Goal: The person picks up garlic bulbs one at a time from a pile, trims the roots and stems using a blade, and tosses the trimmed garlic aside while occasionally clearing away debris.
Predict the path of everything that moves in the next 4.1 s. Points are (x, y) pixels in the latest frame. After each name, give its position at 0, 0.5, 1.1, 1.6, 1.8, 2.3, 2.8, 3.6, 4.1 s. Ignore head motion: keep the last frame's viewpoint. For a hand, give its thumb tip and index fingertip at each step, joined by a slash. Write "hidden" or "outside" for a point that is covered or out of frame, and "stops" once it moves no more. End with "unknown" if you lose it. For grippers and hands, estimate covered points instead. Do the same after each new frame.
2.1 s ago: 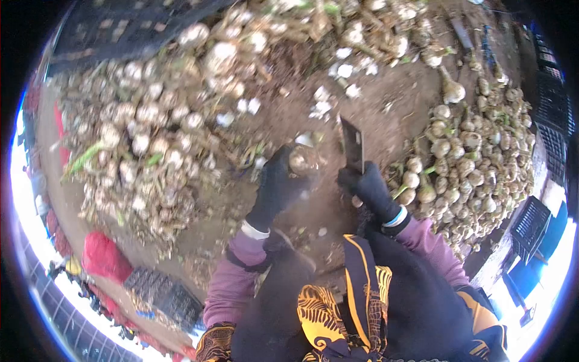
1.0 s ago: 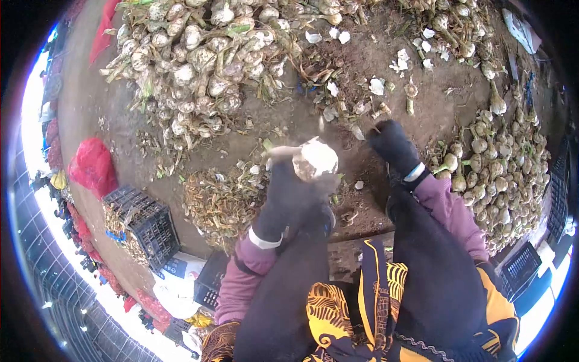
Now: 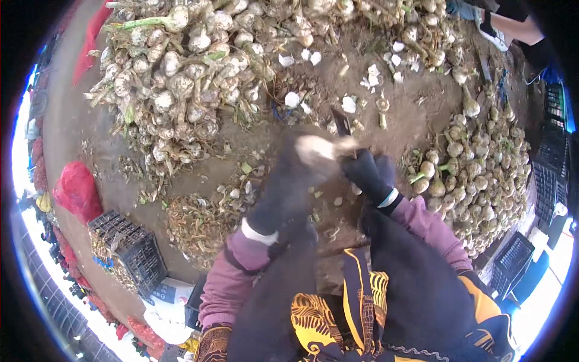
metal cleaver: (342, 125) (410, 88) (287, 154) (276, 163) (292, 125) (336, 104) (367, 104) (371, 105) (372, 101)
left hand: (334, 168)/(324, 136) (258, 170)/(260, 153) (264, 172)/(269, 159) (158, 131)/(143, 118) (182, 92)/(155, 84) (262, 101)/(240, 82) (252, 81)/(241, 54) (280, 112)/(272, 90) (278, 110)/(269, 94)
right hand: (341, 161)/(343, 163) (408, 122)/(414, 110) (316, 155)/(303, 145) (311, 164)/(293, 158) (329, 148)/(320, 135) (356, 135)/(357, 126) (382, 141)/(384, 125) (384, 141)/(383, 130) (383, 143)/(386, 126)

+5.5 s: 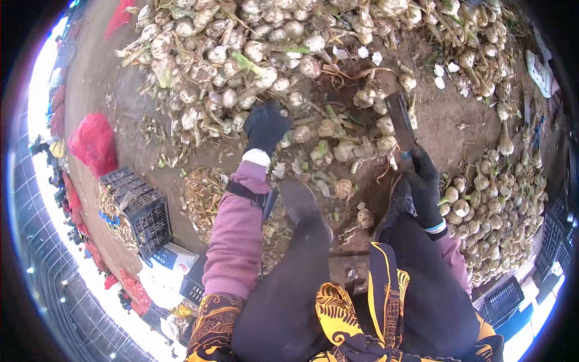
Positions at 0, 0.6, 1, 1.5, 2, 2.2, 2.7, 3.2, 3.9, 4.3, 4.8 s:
metal cleaver: (402, 122) (413, 126) (421, 131) (417, 133) (408, 134) (409, 135) (426, 137) (445, 143) (461, 160) (453, 135) (445, 122)
handful of garlic bulbs: hidden hidden (296, 113) (253, 175) (195, 267) (201, 314) hidden hidden hidden hidden hidden
small garlic bulb: hidden hidden hidden hidden hidden hidden (305, 140) (249, 221) hidden hidden hidden
left hand: (287, 121)/(276, 104) (308, 118)/(305, 93) (303, 122)/(303, 108) (224, 191)/(244, 161) (181, 270)/(195, 254) (200, 313)/(200, 304) (304, 155)/(308, 140) (252, 223)/(245, 211) (200, 152)/(210, 119) (344, 80)/(338, 45) (299, 60)/(291, 48)
right hand: (406, 164)/(409, 147) (416, 169)/(420, 150) (421, 178)/(427, 156) (415, 180)/(421, 157) (412, 179)/(417, 158) (412, 182)/(417, 160) (421, 183)/(429, 163) (435, 188)/(439, 169) (448, 200)/(450, 183) (446, 175)/(442, 160) (440, 164)/(436, 146)

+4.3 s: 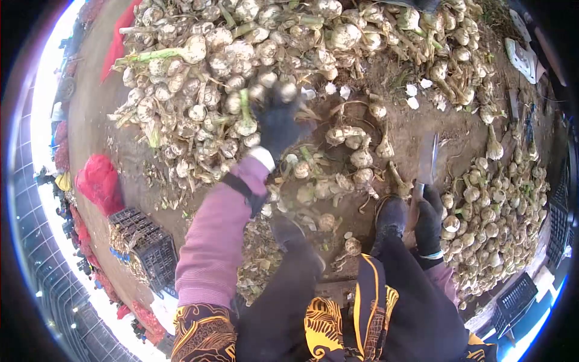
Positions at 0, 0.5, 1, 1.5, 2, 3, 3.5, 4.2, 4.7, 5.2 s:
metal cleaver: (428, 158) (418, 146) (424, 144) (426, 145) (417, 151) (406, 157) (405, 161) (393, 168) (392, 161) (385, 151)
small garlic bulb: hidden hidden hidden hidden (267, 122) (267, 122) (280, 135) (223, 354) hidden hidden
left hand: (312, 122)/(301, 88) (268, 110)/(259, 99) (336, 78)/(315, 56) (350, 133)/(347, 119) (280, 145)/(279, 137) (262, 170)/(253, 152) (290, 142)/(279, 121) (204, 328)/(202, 318) (256, 161)/(240, 150) (230, 142)/(215, 130)
right hand: (423, 200)/(419, 185) (415, 190)/(412, 172) (420, 188)/(419, 170) (421, 188)/(419, 173) (415, 194)/(411, 179) (404, 200)/(401, 186) (401, 204)/(399, 189) (394, 212)/(391, 197) (392, 204)/(391, 191) (387, 192)/(385, 177)

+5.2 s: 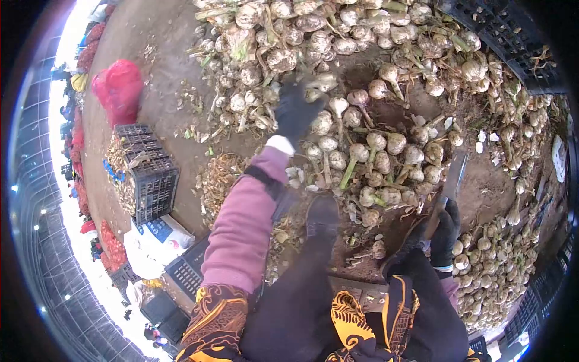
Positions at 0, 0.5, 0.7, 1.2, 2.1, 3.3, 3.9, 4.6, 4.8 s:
metal cleaver: (454, 176) (455, 173) (454, 171) (456, 175) (446, 174) (461, 203) (478, 280) (478, 339) (496, 342)
handful of small garlic bulbs: hidden hidden hidden hidden hidden (239, 192) (173, 322) hidden hidden
left hand: (320, 97)/(308, 77) (321, 111)/(315, 94) (312, 102)/(310, 90) (269, 121)/(260, 114) (313, 124)/(309, 123) (223, 175)/(240, 165) (181, 328)/(174, 309) outside (422, 269)/(416, 252)
right hand: (444, 212)/(444, 198) (444, 211)/(444, 200) (442, 207)/(441, 196) (444, 214)/(444, 200) (437, 211)/(437, 201) (445, 242)/(445, 231) (426, 343)/(432, 333) (436, 357)/(442, 345) (461, 358)/(468, 342)

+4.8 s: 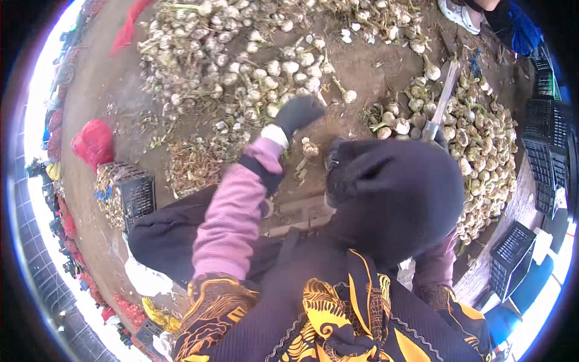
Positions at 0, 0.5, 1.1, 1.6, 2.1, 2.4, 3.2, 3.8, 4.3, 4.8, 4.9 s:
metal cleaver: (446, 93) (372, 74) (307, 125) (312, 139) (323, 129) (306, 132) (338, 118) (352, 120) (377, 122) (315, 129) (312, 134)
dirt-speckled garlic bulb: (309, 148) (306, 126) (309, 109) (309, 126) (305, 120) (308, 116) (293, 104) (329, 102) hidden hidden hidden
garlic bulb with long brown stem: (349, 96) (349, 96) (349, 96) (349, 96) (349, 96) (349, 96) (349, 96) (349, 96) (353, 98) (316, 120) (312, 128)
left hand: (324, 116)/(312, 109) (311, 130)/(306, 122) (317, 128)/(307, 102) (313, 144)/(310, 124) (315, 131)/(308, 111) (316, 131)/(308, 110) (303, 106)/(301, 98) (342, 116)/(342, 98) (350, 103)/(353, 87) (319, 133)/(317, 118) (313, 139)/(307, 123)
right hand: (432, 145)/(417, 125) (356, 94)/(355, 93) (328, 130)/(333, 119) (323, 140)/(328, 133) (334, 136)/(337, 132) (323, 138)/(328, 130) (336, 126)/(338, 131) (345, 138)/(344, 145) (365, 133)/(363, 137) (335, 133)/(339, 125) (333, 135)/(336, 128)

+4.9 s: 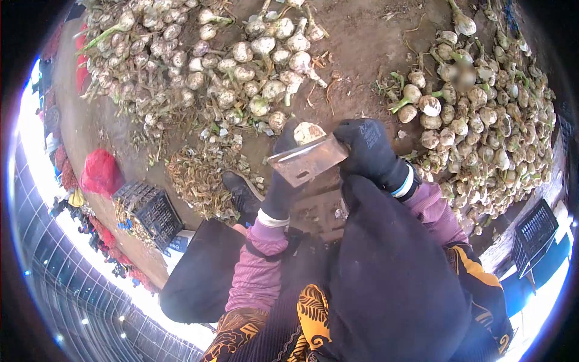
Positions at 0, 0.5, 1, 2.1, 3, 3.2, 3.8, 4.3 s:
metal cleaver: (308, 160) (314, 152) (341, 115) (368, 101) (291, 172) (292, 177) (340, 127) (343, 127)
garlic bulb with long brown stem: (308, 134) (299, 142) (277, 141) hidden hidden hidden hidden hidden
large garlic bulb with thick stem: (291, 80) (291, 80) (291, 80) (289, 96) (290, 142) (294, 141) (297, 158) (283, 139)
left hand: (312, 155)/(301, 132) (317, 161)/(298, 137) (291, 142)/(283, 128) (291, 106)/(288, 90) (289, 176)/(290, 155) (298, 174)/(295, 154) (310, 171)/(305, 151) (292, 162)/(293, 143)
right hand: (336, 156)/(340, 143) (339, 149)/(340, 139) (340, 137)/(342, 133) (357, 127)/(360, 132) (323, 164)/(321, 147) (325, 168)/(323, 151) (342, 146)/(348, 133) (339, 135)/(341, 134)

